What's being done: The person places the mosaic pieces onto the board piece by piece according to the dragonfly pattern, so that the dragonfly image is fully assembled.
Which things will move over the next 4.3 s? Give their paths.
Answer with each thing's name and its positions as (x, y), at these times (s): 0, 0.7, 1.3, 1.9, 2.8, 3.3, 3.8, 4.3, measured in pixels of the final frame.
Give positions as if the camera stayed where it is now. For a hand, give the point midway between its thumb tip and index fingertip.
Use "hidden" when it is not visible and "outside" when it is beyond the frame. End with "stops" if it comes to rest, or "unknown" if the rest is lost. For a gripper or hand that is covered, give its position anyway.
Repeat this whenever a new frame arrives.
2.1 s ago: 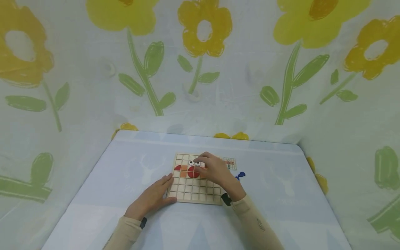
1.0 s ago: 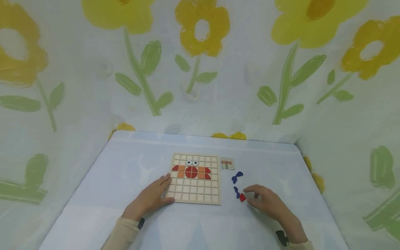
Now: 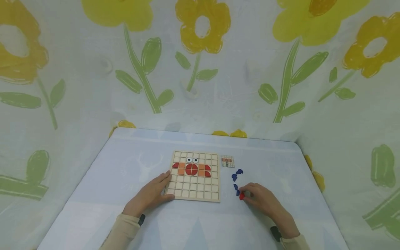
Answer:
red quarter-circle mosaic piece: (242, 196) (243, 198) (243, 198) (239, 188) (218, 177) (200, 171) (187, 166) (177, 167)
right hand: (240, 197) (243, 200) (243, 201) (239, 191) (218, 180) (199, 174) (186, 169) (176, 170)

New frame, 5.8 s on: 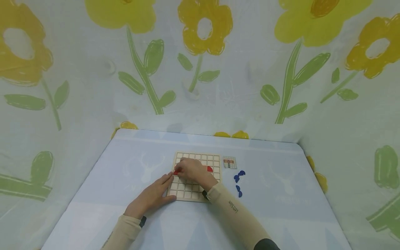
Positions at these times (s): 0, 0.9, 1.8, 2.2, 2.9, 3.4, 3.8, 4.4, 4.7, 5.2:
right hand: (175, 174) (174, 174) (193, 168) (217, 168) (239, 175) (239, 178) (241, 178) (241, 179) (242, 178) (233, 172)

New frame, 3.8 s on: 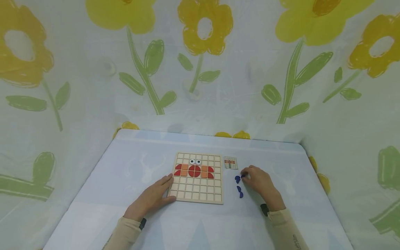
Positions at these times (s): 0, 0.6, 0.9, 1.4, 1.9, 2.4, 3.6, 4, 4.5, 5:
blue semicircle mosaic piece: (243, 176) (243, 176) (244, 176) (235, 170) (226, 169) (209, 167) (191, 181) stops
right hand: (242, 178) (242, 179) (243, 178) (234, 173) (225, 172) (207, 170) (188, 183) stops

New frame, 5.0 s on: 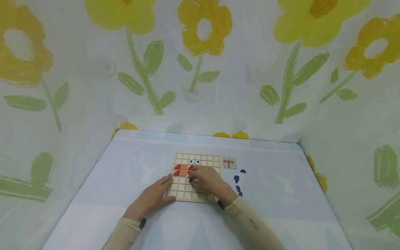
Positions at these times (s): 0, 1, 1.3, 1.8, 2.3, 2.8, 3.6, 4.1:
blue semicircle mosaic piece: (243, 171) (243, 171) (243, 171) (244, 173) (244, 175) (244, 175) (242, 173) (229, 170)
right hand: (188, 182) (236, 171) (241, 173) (244, 177) (242, 177) (243, 179) (239, 176) (227, 173)

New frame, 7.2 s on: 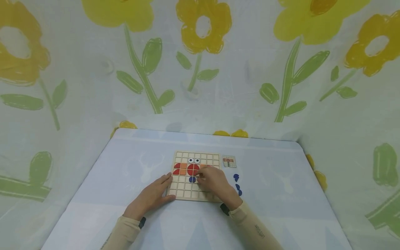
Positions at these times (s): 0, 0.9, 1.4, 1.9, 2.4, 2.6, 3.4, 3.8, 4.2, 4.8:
blue semicircle mosaic piece: (236, 176) (236, 176) (237, 176) (237, 175) (236, 175) (232, 173) (199, 180) (191, 186) stops
right hand: (195, 178) (232, 172) (235, 176) (233, 178) (232, 177) (229, 176) (196, 184) (187, 189) stops

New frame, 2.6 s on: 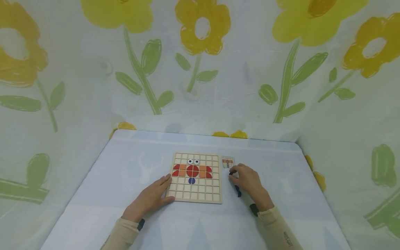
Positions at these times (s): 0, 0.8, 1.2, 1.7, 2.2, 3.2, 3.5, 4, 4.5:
blue semicircle mosaic piece: (231, 174) (198, 181) (190, 187) stops
right hand: (228, 176) (196, 185) (186, 190) (185, 191) (185, 191) (185, 189) (194, 186) (225, 185) (237, 189)

